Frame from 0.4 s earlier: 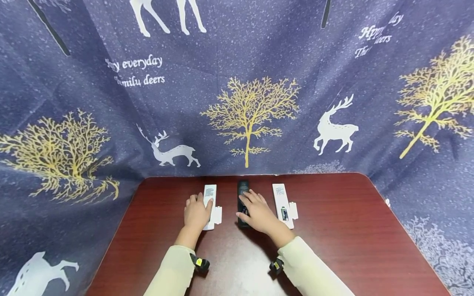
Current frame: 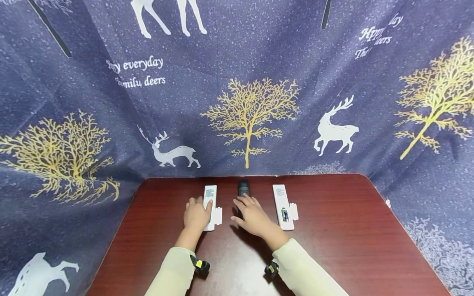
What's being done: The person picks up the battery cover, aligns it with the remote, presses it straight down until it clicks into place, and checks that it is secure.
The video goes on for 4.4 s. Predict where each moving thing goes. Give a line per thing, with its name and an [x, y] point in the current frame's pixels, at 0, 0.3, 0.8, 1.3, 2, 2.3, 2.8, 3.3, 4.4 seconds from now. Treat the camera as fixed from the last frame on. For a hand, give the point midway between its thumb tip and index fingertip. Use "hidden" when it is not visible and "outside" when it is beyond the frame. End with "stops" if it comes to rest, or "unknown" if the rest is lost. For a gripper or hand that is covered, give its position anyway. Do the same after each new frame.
right hand: [232, 209] [227, 212] [223, 213] [220, 215] [218, 215] [217, 216] [217, 216] [218, 217] [218, 213]

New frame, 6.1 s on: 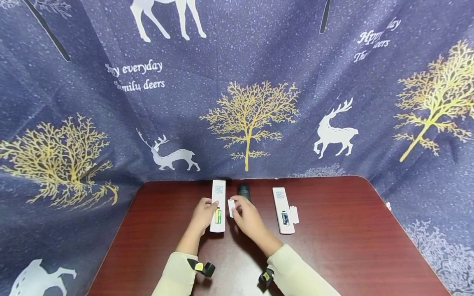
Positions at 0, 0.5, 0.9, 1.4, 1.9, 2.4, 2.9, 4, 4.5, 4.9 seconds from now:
white remote control: [218, 206] [224, 205] [229, 205] [232, 206] stops
white battery cover: [232, 208] [234, 209] [236, 209] [235, 211] [235, 212] [235, 213] [234, 214] stops
left hand: [214, 203] [220, 203] [224, 203] [227, 203] [228, 203] stops

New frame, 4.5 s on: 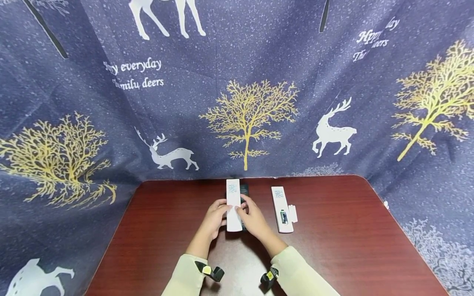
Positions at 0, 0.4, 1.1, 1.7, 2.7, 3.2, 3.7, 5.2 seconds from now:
white remote control: [234, 205] [234, 205] [233, 205] [234, 205] [231, 206] [227, 205] [223, 205] [215, 206]
white battery cover: [234, 216] [234, 217] [234, 217] [234, 217] [231, 217] [227, 216] [223, 216] [214, 217]
left hand: [230, 204] [229, 205] [229, 205] [229, 205] [227, 205] [223, 204] [219, 204] [211, 205]
right hand: [237, 201] [237, 202] [236, 202] [236, 202] [234, 203] [231, 206] [228, 209] [218, 214]

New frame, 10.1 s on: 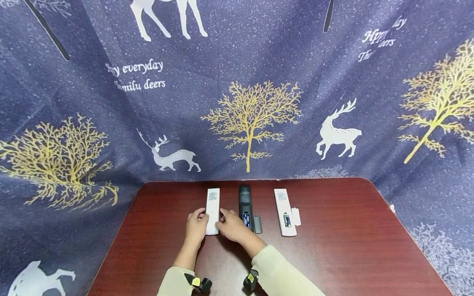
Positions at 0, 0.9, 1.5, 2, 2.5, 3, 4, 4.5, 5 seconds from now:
left hand: [204, 213] [204, 211] [207, 209] [211, 207] [217, 207] [224, 209] [233, 216] [236, 218] [237, 220]
right hand: [218, 217] [217, 217] [220, 213] [225, 211] [233, 206] [243, 206] [258, 213] [258, 217] [256, 218]

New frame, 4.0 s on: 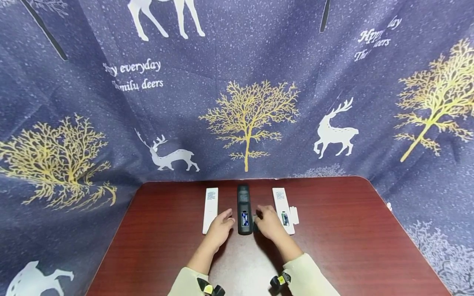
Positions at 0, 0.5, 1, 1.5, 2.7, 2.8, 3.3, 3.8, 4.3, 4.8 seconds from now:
left hand: [231, 216] [234, 217] [236, 220] [237, 219] [240, 221] stops

